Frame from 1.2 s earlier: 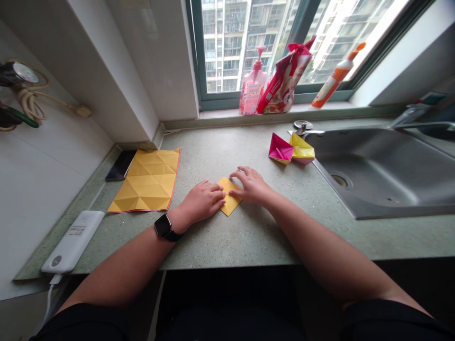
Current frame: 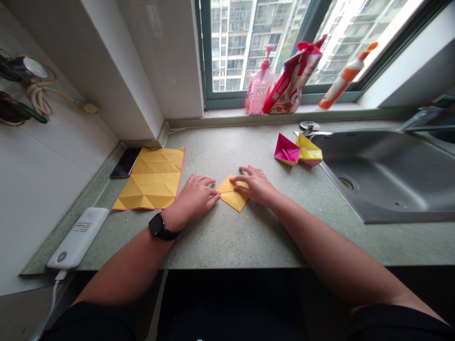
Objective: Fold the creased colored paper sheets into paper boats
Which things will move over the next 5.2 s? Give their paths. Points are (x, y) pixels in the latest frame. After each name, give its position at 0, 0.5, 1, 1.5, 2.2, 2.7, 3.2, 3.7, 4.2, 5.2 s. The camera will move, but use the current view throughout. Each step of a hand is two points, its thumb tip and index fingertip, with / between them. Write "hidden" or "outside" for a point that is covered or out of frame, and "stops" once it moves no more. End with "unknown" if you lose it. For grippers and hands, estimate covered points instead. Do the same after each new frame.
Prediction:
golden-yellow folded paper boat: (234, 192) (234, 193) (236, 192) (234, 190) (231, 177) (229, 183) (230, 182) (228, 184) stops
left hand: (219, 197)/(219, 198) (221, 197)/(225, 190) (222, 199)/(226, 198) (220, 194)/(226, 191) (211, 179)/(210, 181) (223, 187)/(216, 177) (214, 186)/(216, 188) (218, 194)/(224, 190) (219, 192)/(223, 195) (224, 194)/(229, 197)
right hand: (234, 188)/(230, 182) (234, 188)/(230, 183) (251, 187)/(247, 172) (246, 184)/(245, 183) (238, 188)/(245, 163) (242, 181)/(242, 182) (243, 182)/(235, 177) (238, 194)/(229, 191) (237, 193)/(235, 197) (232, 185)/(232, 185)

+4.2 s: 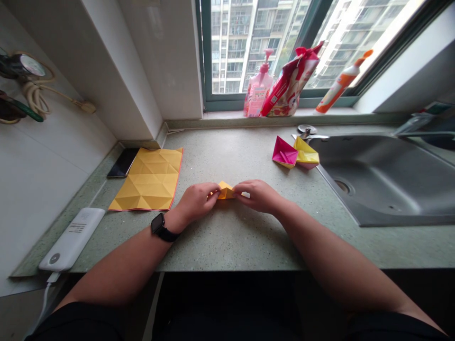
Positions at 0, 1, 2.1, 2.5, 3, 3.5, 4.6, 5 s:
golden-yellow folded paper boat: (225, 191) (226, 189) (230, 190) (226, 190) (223, 191) (224, 190) (227, 185) (226, 181)
left hand: (217, 194)/(220, 197) (222, 196)/(227, 198) (219, 197)/(226, 200) (216, 201)/(224, 203) (197, 202)/(206, 208) (221, 198)/(218, 199) (222, 192)/(227, 183) (218, 181)/(218, 174)
right hand: (235, 195)/(233, 199) (230, 187)/(230, 186) (237, 183)/(232, 179) (230, 193)/(225, 189) (230, 194)/(225, 189) (231, 194)/(225, 187) (232, 187)/(227, 182) (232, 185)/(234, 174)

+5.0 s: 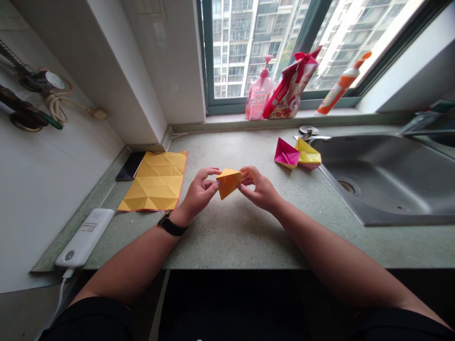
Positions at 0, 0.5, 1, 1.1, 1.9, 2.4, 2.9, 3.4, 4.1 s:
golden-yellow folded paper boat: (229, 182) (230, 181) (228, 179) (228, 181) (227, 193) (228, 194) (228, 194) (227, 193) (229, 190)
left hand: (221, 182)/(221, 176) (221, 178)/(221, 175) (215, 178)/(218, 178) (219, 181)/(219, 180) (223, 195)/(225, 190) (226, 201)/(227, 195) (225, 201)/(227, 193) (218, 194)/(221, 187) (219, 190)/(224, 179)
right hand: (234, 186)/(236, 175) (240, 179)/(235, 172) (241, 178)/(234, 177) (238, 179)/(234, 180) (232, 191)/(228, 188) (230, 199)/(226, 185) (228, 203)/(226, 185) (231, 197)/(229, 182) (236, 187)/(232, 182)

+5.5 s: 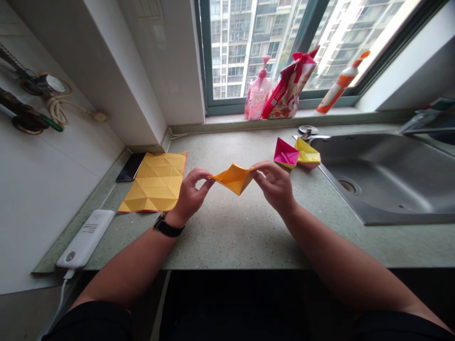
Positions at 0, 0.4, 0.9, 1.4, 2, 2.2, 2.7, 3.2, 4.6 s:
golden-yellow folded paper boat: (235, 178) (239, 168) (230, 179) (227, 182) (231, 184) (235, 184) (227, 191) (226, 198) (226, 198)
left hand: (215, 179)/(213, 178) (210, 175)/(207, 176) (226, 198)/(214, 174) (224, 196)/(225, 189) (223, 191)/(222, 181) (227, 194)/(224, 186) (223, 187)/(220, 194) (223, 191)/(219, 197) (227, 210)/(227, 190)
right hand: (251, 173)/(251, 173) (269, 159)/(268, 161) (251, 173)/(251, 174) (244, 179)/(242, 180) (231, 189)/(232, 186) (233, 187)/(233, 189) (235, 184)/(234, 172) (233, 187)/(232, 175) (230, 206)/(225, 190)

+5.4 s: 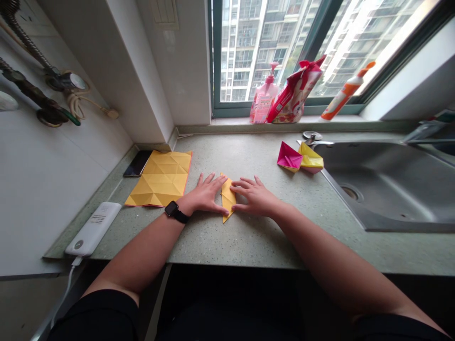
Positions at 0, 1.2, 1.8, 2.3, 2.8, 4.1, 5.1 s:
golden-yellow folded paper boat: (228, 199) (232, 189) (235, 189) (234, 190) (235, 192) (233, 188) (340, 140)
left hand: (228, 216)/(229, 180) (227, 194)/(232, 183) (222, 195)/(227, 197) (224, 194)/(233, 186) (227, 190)/(229, 192) (225, 192)/(231, 187) (276, 169)/(280, 165)
right hand: (231, 209)/(227, 192) (241, 189)/(237, 176) (245, 191)/(238, 192) (245, 193)/(232, 191) (236, 190)/(234, 191) (234, 189)/(236, 192) (350, 138)/(338, 143)

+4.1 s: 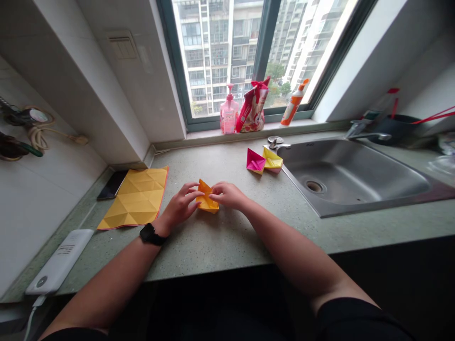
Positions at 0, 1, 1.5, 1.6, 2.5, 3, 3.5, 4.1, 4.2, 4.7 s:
golden-yellow folded paper boat: (207, 197) (287, 144) (276, 148) (268, 151) (251, 163) (252, 164) stops
magenta paper boat: (255, 162) (255, 162) (252, 167) (249, 169) (245, 173) stops
left hand: (199, 202)/(204, 196) (246, 173)/(248, 169) (244, 174)/(245, 177) (242, 177)/(242, 179) (242, 180)/(245, 178) stops
right hand: (209, 197)/(210, 200) (293, 142)/(288, 147) (279, 144)/(276, 149) (269, 147)/(268, 152) (252, 161)/(253, 165) (253, 162)/(254, 167) (252, 164)/(253, 169) stops

